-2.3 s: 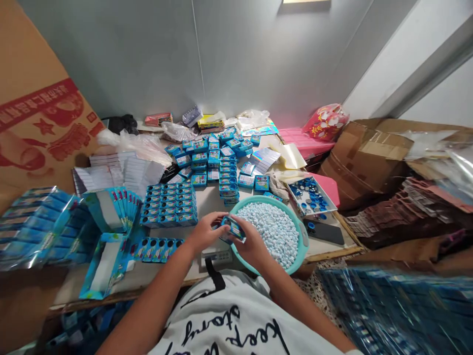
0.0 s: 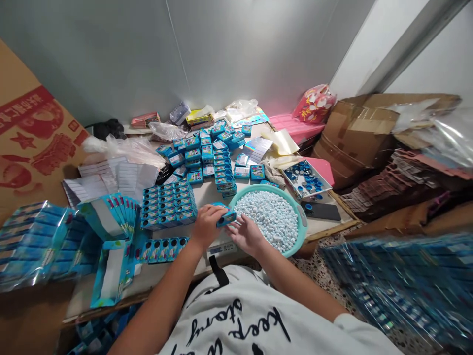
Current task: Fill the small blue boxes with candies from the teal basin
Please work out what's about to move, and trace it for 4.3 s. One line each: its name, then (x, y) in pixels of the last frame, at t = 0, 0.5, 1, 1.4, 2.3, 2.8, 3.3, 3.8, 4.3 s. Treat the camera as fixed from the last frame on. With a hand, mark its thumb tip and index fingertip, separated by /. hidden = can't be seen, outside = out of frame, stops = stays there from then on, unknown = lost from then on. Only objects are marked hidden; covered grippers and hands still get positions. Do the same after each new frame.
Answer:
small blue candy box: (226, 218) (215, 206) (218, 214) (211, 223) stops
left hand: (223, 221)/(227, 212) (226, 221)/(235, 214) (217, 218)/(220, 207) (210, 227)/(210, 219) (203, 241)/(205, 241) (200, 243)/(203, 242) (200, 239)/(205, 239) (212, 228)/(212, 227) (180, 235)/(177, 225)
right hand: (239, 214)/(231, 215) (233, 211)/(226, 213) (249, 208)/(243, 206) (251, 231)/(244, 227) (248, 239)/(241, 236) (248, 239)/(241, 237) (248, 239)/(241, 237) (249, 238)/(242, 236) (227, 235)/(219, 221)

